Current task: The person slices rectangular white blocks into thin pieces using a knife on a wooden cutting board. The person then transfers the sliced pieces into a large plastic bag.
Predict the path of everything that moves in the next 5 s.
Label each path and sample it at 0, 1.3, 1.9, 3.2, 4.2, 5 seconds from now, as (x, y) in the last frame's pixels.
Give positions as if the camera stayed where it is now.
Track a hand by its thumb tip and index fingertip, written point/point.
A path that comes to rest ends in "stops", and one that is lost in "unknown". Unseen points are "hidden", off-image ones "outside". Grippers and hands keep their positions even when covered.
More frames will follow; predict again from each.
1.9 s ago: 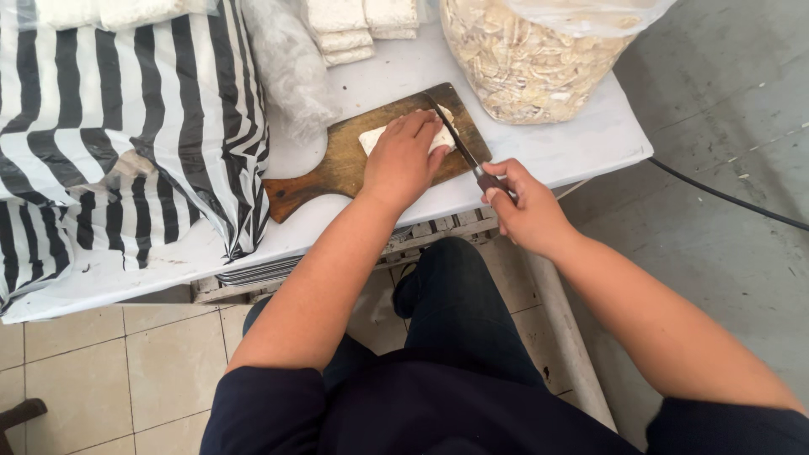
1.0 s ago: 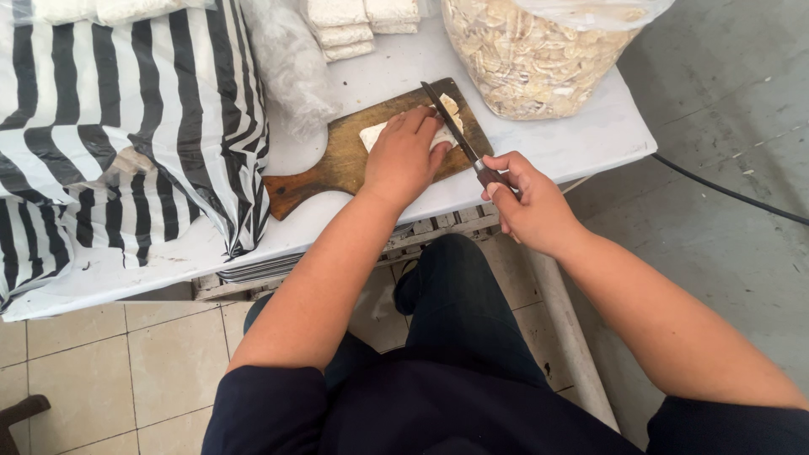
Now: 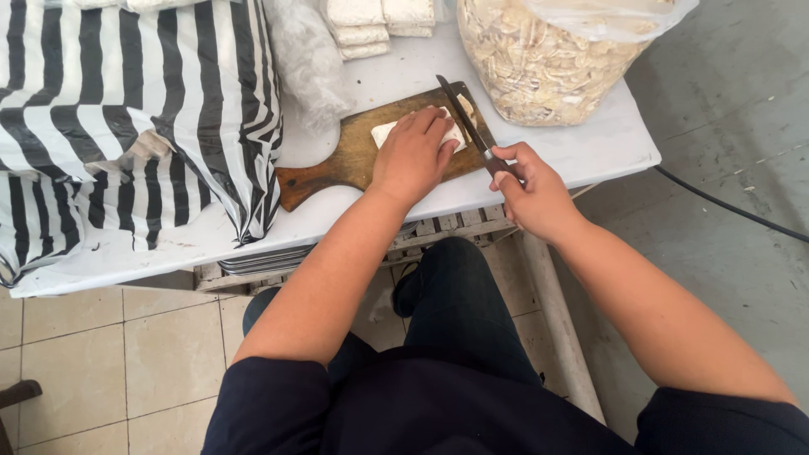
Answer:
dark-bladed knife with brown handle: (480, 143) (475, 141) (471, 157) (461, 138) (482, 169) (474, 142)
right hand: (500, 178)/(495, 156) (502, 177)/(495, 153) (490, 189)/(482, 167) (480, 171)/(473, 151) (507, 203)/(497, 180) (501, 181)/(492, 158)

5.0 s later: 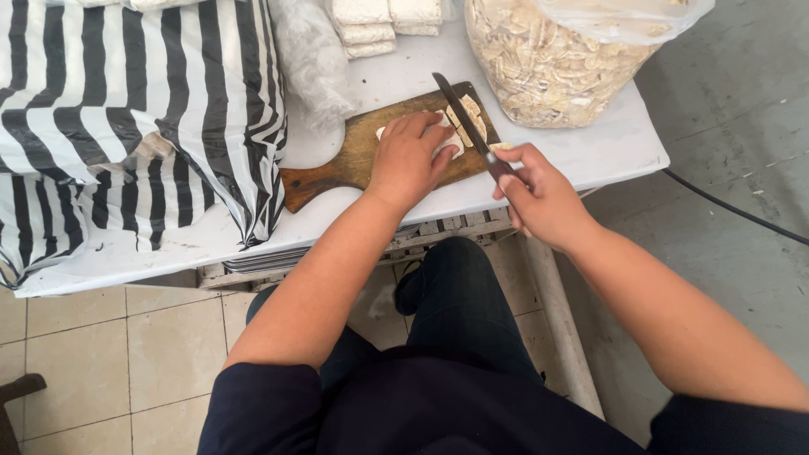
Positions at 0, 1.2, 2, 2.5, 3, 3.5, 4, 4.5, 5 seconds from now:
dark-bladed knife with brown handle: (479, 143) (476, 151) (466, 142) (478, 172) (462, 141) (475, 174) (463, 144) (468, 167) (469, 175)
right hand: (505, 182)/(497, 159) (502, 187)/(494, 165) (485, 173)/(480, 151) (501, 205)/(491, 183) (484, 172)/(476, 151) (499, 206)/(487, 182) (482, 176)/(475, 153) (490, 199)/(479, 175) (487, 203)/(479, 182)

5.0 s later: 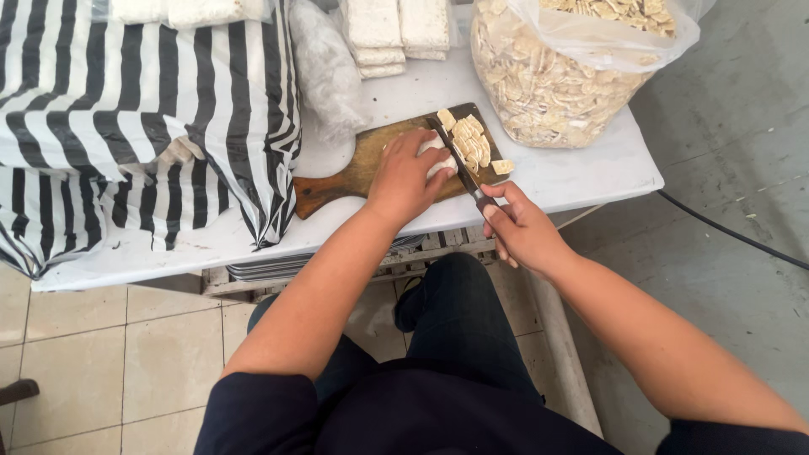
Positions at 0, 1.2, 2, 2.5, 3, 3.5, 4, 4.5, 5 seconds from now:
dark-bladed knife with brown handle: (471, 186) (456, 164) (470, 176) (462, 175) (467, 174) (467, 182) (453, 168) (462, 169) (454, 173)
right hand: (488, 212)/(481, 193) (469, 189)/(463, 173) (487, 204)/(479, 183) (474, 201)/(467, 181) (481, 197)/(476, 178) (485, 208)/(476, 188) (466, 192)/(459, 177) (480, 198)/(473, 178) (468, 198)/(461, 181)

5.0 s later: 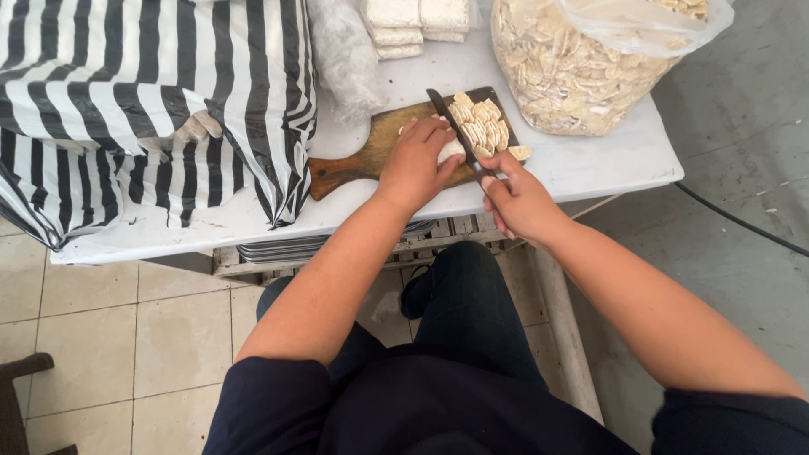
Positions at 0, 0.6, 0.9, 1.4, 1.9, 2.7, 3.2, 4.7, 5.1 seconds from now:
right hand: (484, 183)/(477, 167) (494, 187)/(487, 167) (495, 194)/(486, 173) (481, 190)/(474, 172) (494, 192)/(486, 171) (489, 194)/(482, 172) (495, 197)/(486, 174) (479, 190)/(474, 171) (489, 188)/(481, 167)

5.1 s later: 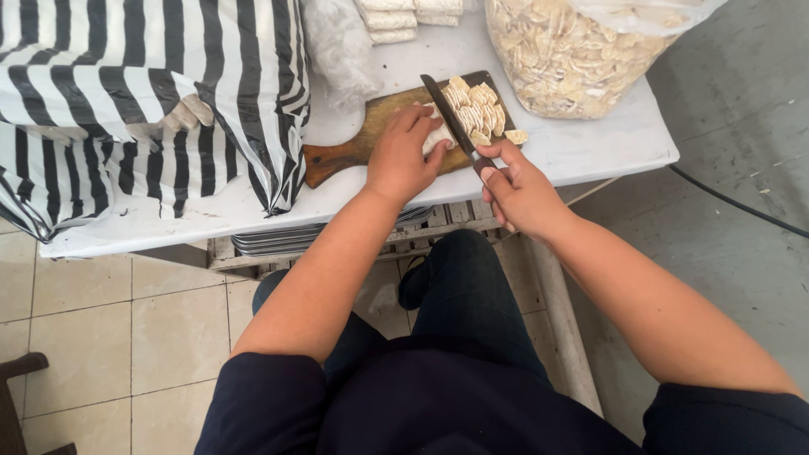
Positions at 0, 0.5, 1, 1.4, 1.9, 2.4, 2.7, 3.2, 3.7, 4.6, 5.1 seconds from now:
dark-bladed knife with brown handle: (466, 145) (458, 128) (467, 153) (449, 136) (465, 140) (467, 156) (453, 143) (460, 146) (457, 135) (469, 160) (466, 160)
right hand: (484, 175)/(476, 154) (474, 153)/(466, 134) (487, 184)/(478, 161) (463, 163)/(457, 145) (480, 166)/(473, 146) (486, 186)/(476, 163) (466, 173)/(459, 154) (478, 176)/(470, 153) (473, 161)/(466, 140) (486, 191)/(477, 165) (484, 191)/(475, 167)

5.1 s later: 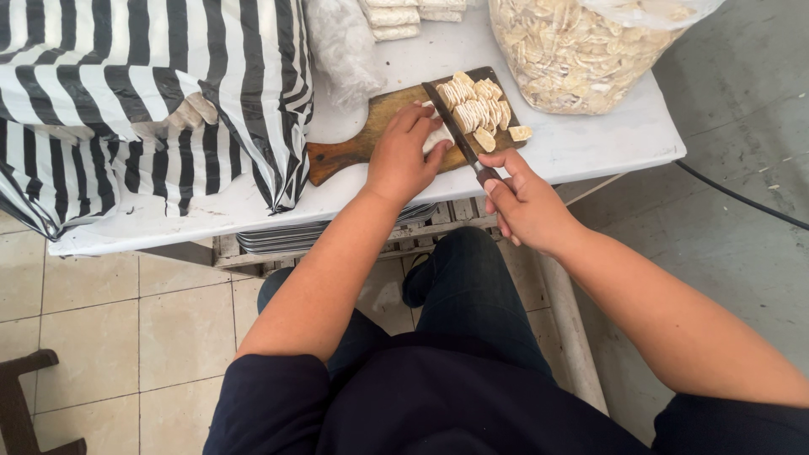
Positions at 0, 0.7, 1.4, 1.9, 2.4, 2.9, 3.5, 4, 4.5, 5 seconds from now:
dark-bladed knife with brown handle: (470, 155) (457, 146) (466, 149) (449, 132) (466, 143) (465, 153) (471, 149) (471, 151) (461, 148) (462, 136)
right hand: (488, 187)/(479, 163) (471, 177)/(463, 158) (485, 181)/(475, 158) (463, 160)/(456, 141) (485, 172)/(475, 150) (486, 184)/(474, 162) (488, 177)/(479, 155) (495, 184)/(482, 161) (480, 179)/(470, 158) (485, 167)/(473, 146)

